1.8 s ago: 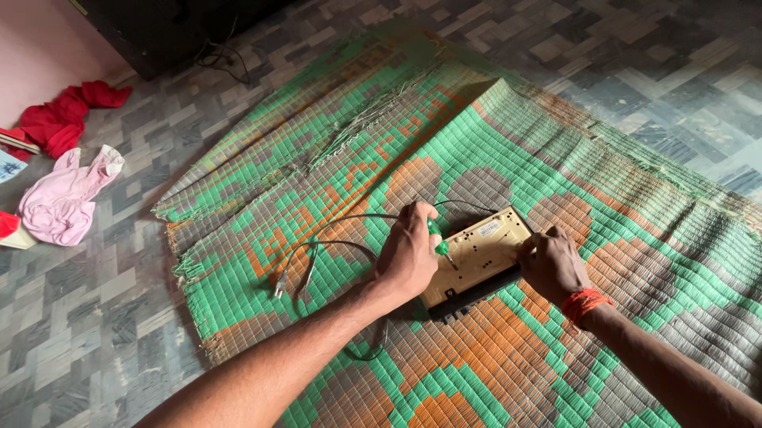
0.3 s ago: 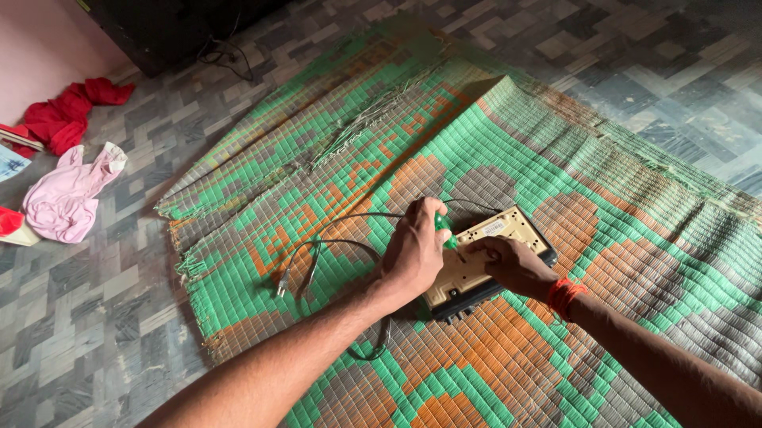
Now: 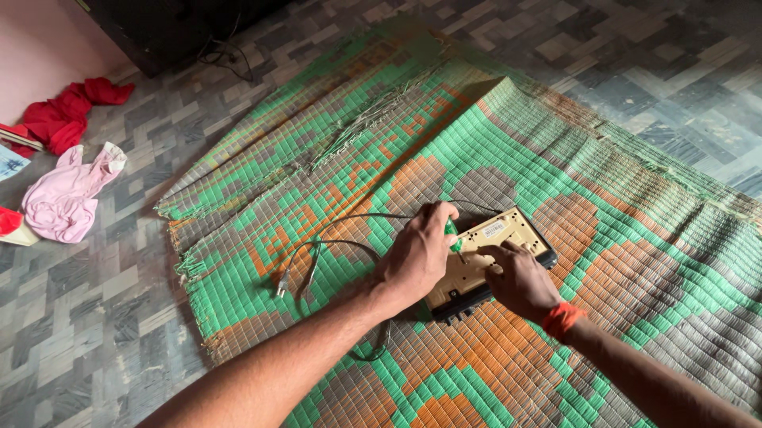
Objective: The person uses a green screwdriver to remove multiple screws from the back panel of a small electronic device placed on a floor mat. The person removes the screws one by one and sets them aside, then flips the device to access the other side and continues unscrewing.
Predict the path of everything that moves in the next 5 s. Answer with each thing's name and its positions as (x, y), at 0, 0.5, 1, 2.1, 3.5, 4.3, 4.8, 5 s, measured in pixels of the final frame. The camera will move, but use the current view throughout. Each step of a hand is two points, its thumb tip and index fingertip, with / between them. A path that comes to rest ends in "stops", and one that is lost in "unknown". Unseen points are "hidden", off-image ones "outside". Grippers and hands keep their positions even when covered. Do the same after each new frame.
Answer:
green screwdriver: (454, 238) (457, 239) (463, 255) (461, 257) hidden hidden hidden hidden
left hand: (448, 235)/(451, 216) (450, 235)/(456, 222) (467, 242)/(465, 238) (467, 233)/(454, 232) (450, 242)/(454, 227) (472, 249)/(456, 261) (457, 247)/(461, 243) (446, 230)/(456, 229)
right hand: (493, 268)/(481, 249) (486, 295)/(479, 268) (493, 297)/(478, 275) (495, 299)/(477, 269) (495, 298)/(477, 269) (496, 313)/(470, 294) (494, 307)/(474, 280) (495, 307)/(473, 280)

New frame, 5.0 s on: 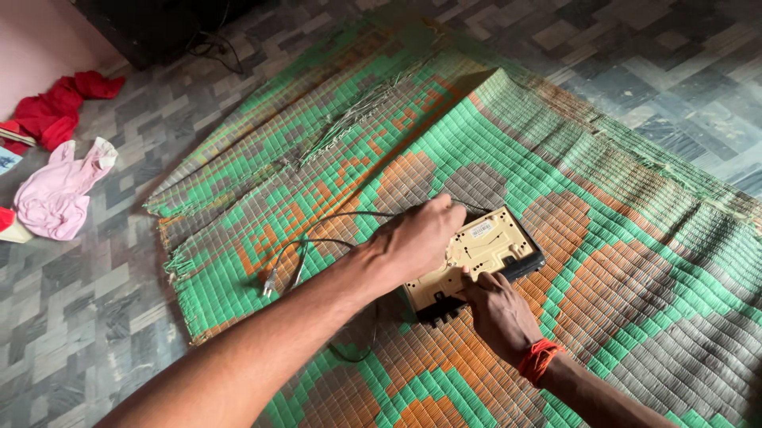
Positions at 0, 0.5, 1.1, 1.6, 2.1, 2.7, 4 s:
left hand: (432, 226)/(442, 224) (420, 268)/(417, 257) (419, 272)/(420, 263) (445, 273)/(434, 286) (454, 272)/(440, 272) (434, 253)/(441, 230) (421, 268)/(432, 245)
right hand: (483, 302)/(462, 275) (475, 295)/(464, 278) (473, 294)/(466, 271) (473, 294)/(466, 273) (467, 297)/(464, 274) (473, 295)/(465, 274) (474, 291)/(464, 272)

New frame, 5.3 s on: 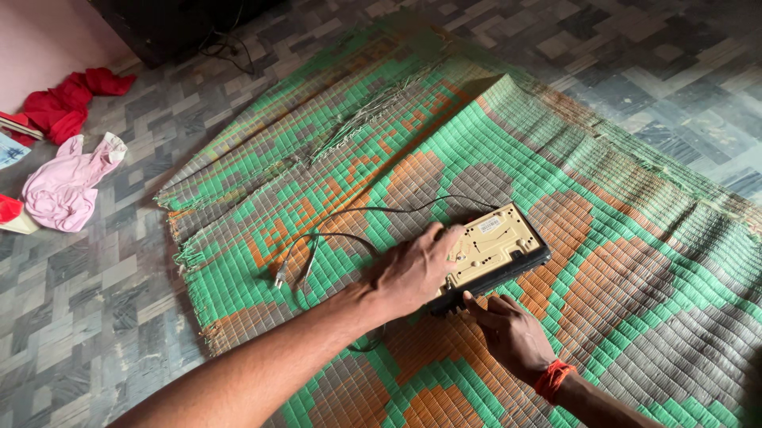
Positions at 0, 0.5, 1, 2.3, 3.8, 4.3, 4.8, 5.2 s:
green screwdriver: hidden hidden hidden (439, 259) (428, 257) (411, 248) (416, 246) (426, 244)
left hand: (432, 264)/(448, 240) (447, 270)/(442, 234) (445, 267)/(453, 232) (452, 256)/(451, 214) (438, 257)/(426, 224) (417, 238)/(398, 217) (424, 243)/(411, 224) (433, 243)/(419, 223)
right hand: (477, 320)/(464, 291) (471, 323)/(465, 295) (466, 328)/(460, 298) (461, 296)/(460, 287) (453, 290)/(460, 283) (455, 288)/(458, 287) (483, 272)/(481, 278) (518, 295)/(521, 305)

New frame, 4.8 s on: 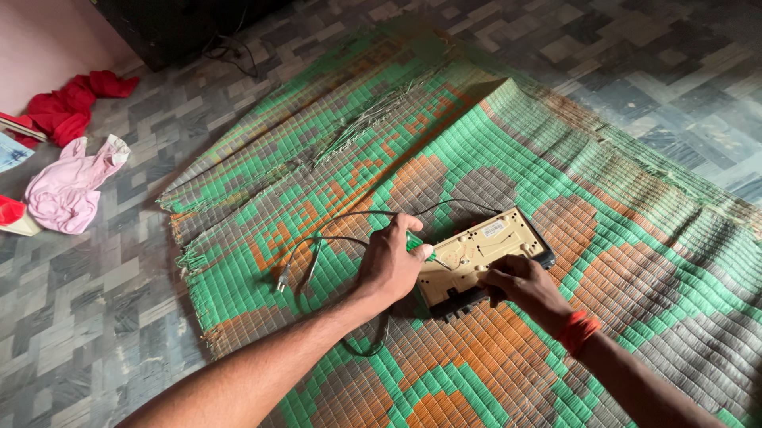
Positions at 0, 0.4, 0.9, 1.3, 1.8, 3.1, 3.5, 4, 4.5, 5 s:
green screwdriver: (421, 248) (431, 247) (434, 246) (434, 246) (434, 242) (424, 233) (424, 233) (426, 234) (435, 224) (453, 205)
left hand: (429, 246)/(416, 227) (438, 246)/(425, 226) (441, 248)/(430, 227) (441, 248)/(430, 226) (446, 247)/(433, 228) (434, 236)/(422, 222) (433, 237)/(422, 222) (435, 239)/(425, 221) (445, 228)/(435, 213) (465, 209)/(453, 192)
right hand: (487, 276)/(485, 282) (521, 299)/(525, 309) (540, 290)/(540, 303) (542, 283)/(553, 292) (511, 256)/(494, 257) (478, 295)/(480, 271) (507, 273)/(518, 220) (504, 279)/(517, 222) (505, 276)/(517, 222) (520, 256)/(523, 223)

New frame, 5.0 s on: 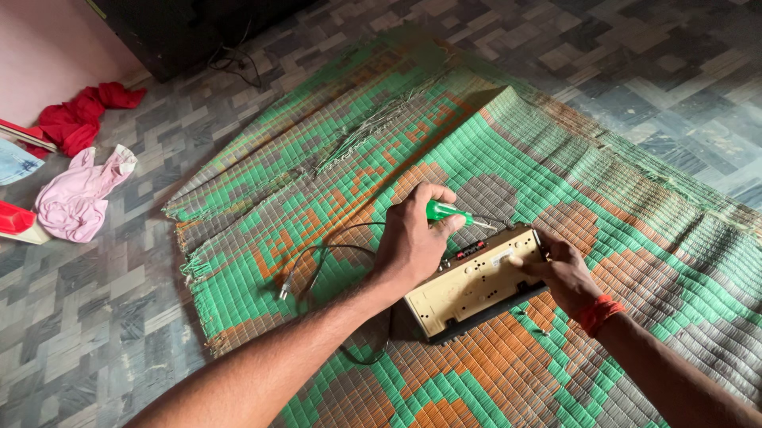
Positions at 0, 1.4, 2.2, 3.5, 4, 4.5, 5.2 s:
green screwdriver: (450, 214) (492, 216) (519, 216) (524, 224) (528, 246) (532, 238) (540, 225)
beige and black electronic device: (475, 282) (464, 295) (459, 297) stops
left hand: (462, 218)/(450, 201) (512, 220)/(492, 197) (521, 210)/(552, 168) (540, 227)/(523, 218) (523, 228)/(532, 226) (554, 228)/(551, 183) (553, 211)/(584, 172)
right hand: (518, 264)/(521, 231) (509, 287)/(501, 247) (510, 289)/(502, 251) (505, 293)/(501, 262) (510, 298)/(509, 256) (508, 298)/(502, 275) (508, 294)/(502, 272)

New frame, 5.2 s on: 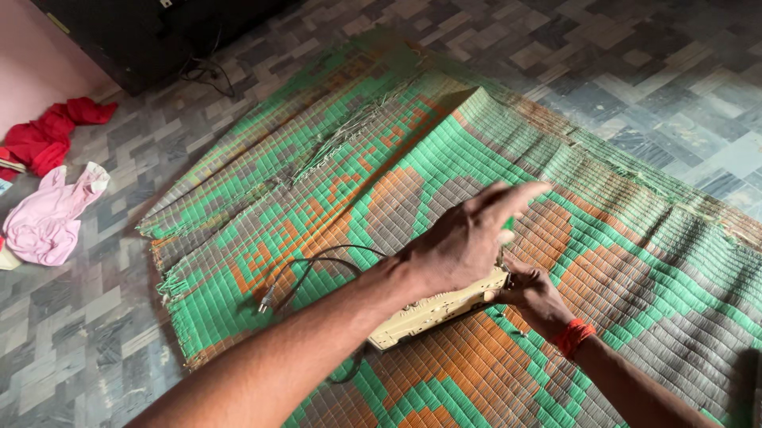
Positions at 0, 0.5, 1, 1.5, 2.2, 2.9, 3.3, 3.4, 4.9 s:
left hand: (520, 213)/(546, 174) (522, 226)/(537, 171) (519, 225)/(531, 188) (532, 228)/(540, 179) (525, 233)/(531, 178) (521, 225)/(531, 180) (520, 228)/(533, 179) (517, 226)/(532, 177) (518, 230)/(529, 173)

